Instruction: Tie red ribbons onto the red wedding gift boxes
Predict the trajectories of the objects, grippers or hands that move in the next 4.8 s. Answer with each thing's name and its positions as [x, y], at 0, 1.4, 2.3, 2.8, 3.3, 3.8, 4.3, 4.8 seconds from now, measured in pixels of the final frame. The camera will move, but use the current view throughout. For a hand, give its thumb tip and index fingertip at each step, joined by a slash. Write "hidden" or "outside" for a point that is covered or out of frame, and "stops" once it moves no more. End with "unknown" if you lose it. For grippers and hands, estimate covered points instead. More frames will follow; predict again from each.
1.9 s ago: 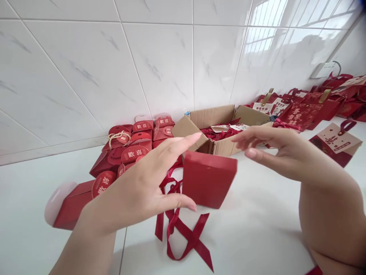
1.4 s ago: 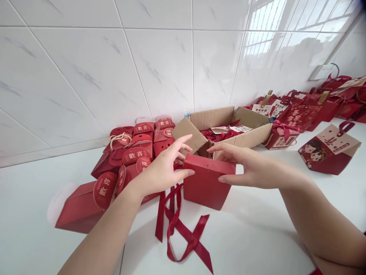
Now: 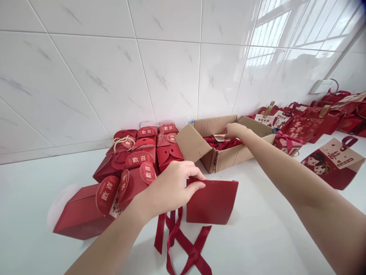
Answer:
white printed wedding card: [222, 138] [230, 155] [217, 198] [210, 201] stops
left hand: [203, 182]/[206, 186] [206, 186]/[201, 181] [191, 185]/[191, 184] [191, 185]/[190, 184] [190, 184]/[189, 185] [191, 184]/[190, 185] [192, 185]/[189, 185] [219, 192]/[210, 190]
right hand: [227, 138]/[226, 136] [244, 145]/[231, 134] [222, 185]/[221, 189] [221, 184]/[217, 193] [224, 184]/[222, 194] [220, 184]/[215, 191] [220, 185]/[216, 192] [218, 187]/[218, 194]

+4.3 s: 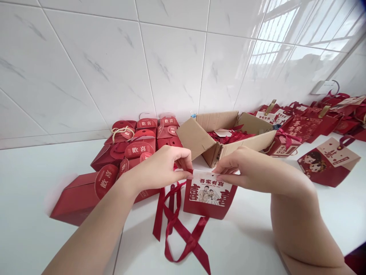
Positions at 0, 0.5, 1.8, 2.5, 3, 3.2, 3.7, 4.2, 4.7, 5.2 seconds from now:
red leather handle strap: hidden hidden hidden hidden hidden hidden hidden [217, 114] [228, 108] [217, 128]
left hand: [193, 175]/[190, 175] [220, 183]/[210, 181] [209, 182]/[204, 180] [210, 182]/[203, 181] [210, 182]/[203, 182] [210, 181]/[203, 182] [211, 182]/[202, 183] stops
right hand: [221, 176]/[217, 183] [219, 178]/[219, 186] [217, 132]/[215, 134] [205, 139]/[210, 140] [207, 142]/[208, 140] [207, 141]/[208, 140] [208, 139]/[210, 138] [221, 118]/[220, 119] [228, 110]/[226, 110] [219, 125]/[216, 124]

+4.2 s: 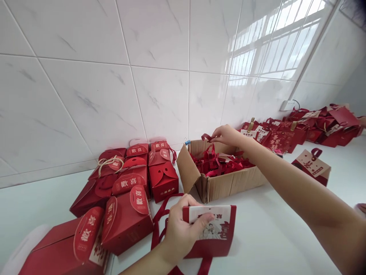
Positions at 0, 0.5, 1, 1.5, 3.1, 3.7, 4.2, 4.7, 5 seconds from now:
plain red gift box: [210, 233] [211, 236] [211, 237] [213, 235] [217, 234] [218, 233] [213, 231] [211, 239] [203, 270]
white printed wedding card: [210, 223] [211, 224] [211, 225] [213, 224] [216, 229] [216, 227] [217, 223] [213, 235] [218, 264]
red leather handle strap: [207, 137] [216, 136] [208, 157] [220, 208] [228, 246] [226, 246] [224, 246] [219, 218] [227, 233]
left hand: [211, 214]/[199, 216] [213, 214]/[199, 217] [212, 214]/[199, 216] [213, 215]/[199, 216] [222, 242]/[216, 248] [220, 240]/[216, 241] [217, 232]/[211, 222] [209, 219]/[203, 227] [209, 231]/[206, 260]
right hand: [211, 141]/[210, 142] [216, 139]/[215, 137] [210, 156]/[207, 153] [226, 217]/[223, 218] [240, 246]/[229, 258] unknown

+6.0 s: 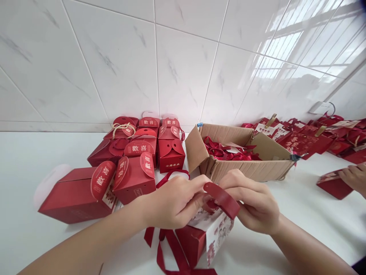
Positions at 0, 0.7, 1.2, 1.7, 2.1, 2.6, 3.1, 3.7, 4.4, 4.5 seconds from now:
plain red gift box: [197, 235] [202, 235] [209, 223] [213, 203] [212, 203] [212, 204] [212, 205] [211, 204] [210, 201] [211, 197]
white printed wedding card: [218, 233] [215, 234] [220, 221] [215, 194] [214, 194] [214, 196] [215, 197] [214, 197] [210, 203] [211, 201]
red leather handle strap: [222, 199] [216, 202] [248, 165] [229, 161] [224, 164] [223, 165] [207, 194] [211, 188] [216, 194] [217, 197]
left hand: [207, 198]/[208, 202] [210, 191]/[211, 197] [205, 205]/[213, 192] [212, 187]/[208, 180] [212, 187]/[206, 182] [211, 190]/[207, 184] [210, 195]/[205, 186] [210, 193]/[205, 186] [206, 213]/[214, 203] [202, 203]/[210, 204]
right hand: [228, 198]/[218, 205] [228, 199]/[220, 208] [244, 176]/[245, 175] [230, 168]/[227, 166] [226, 171]/[224, 168] [227, 172]/[224, 171] [229, 196]/[225, 200] [227, 189]/[222, 194] [227, 207]/[226, 207] [227, 209]/[226, 208]

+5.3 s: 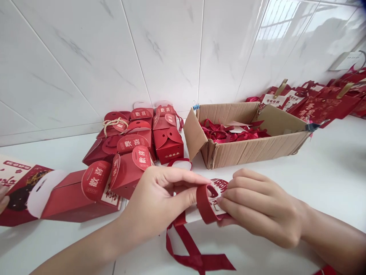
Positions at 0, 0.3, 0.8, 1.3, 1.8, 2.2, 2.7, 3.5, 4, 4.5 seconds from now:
plain red gift box: [205, 206] [206, 200] [202, 193] [205, 189] [204, 189] [205, 193] [206, 193] [210, 195] [210, 196] [223, 202]
white printed wedding card: [213, 199] [213, 191] [210, 188] [208, 183] [210, 184] [212, 187] [211, 185] [213, 187] [211, 193] [222, 202]
red leather handle strap: [206, 204] [208, 211] [214, 222] [212, 207] [211, 201] [211, 200] [208, 205] [210, 208] [206, 182] [212, 235]
left hand: [209, 191]/[216, 187] [208, 198]/[218, 195] [202, 220]/[211, 203] [201, 195]/[205, 196] [204, 194]/[212, 181] [206, 197]/[219, 191] [200, 194]/[214, 197] [199, 199]/[213, 200] [204, 189]/[204, 188] [218, 225]/[216, 188]
right hand: [227, 211]/[225, 216] [230, 207]/[226, 214] [230, 207]/[227, 211] [225, 198]/[214, 188] [226, 193]/[226, 201] [230, 192]/[228, 204] [227, 189]/[226, 201] [222, 197]/[227, 206] [221, 214]/[217, 174] [230, 209]/[230, 189]

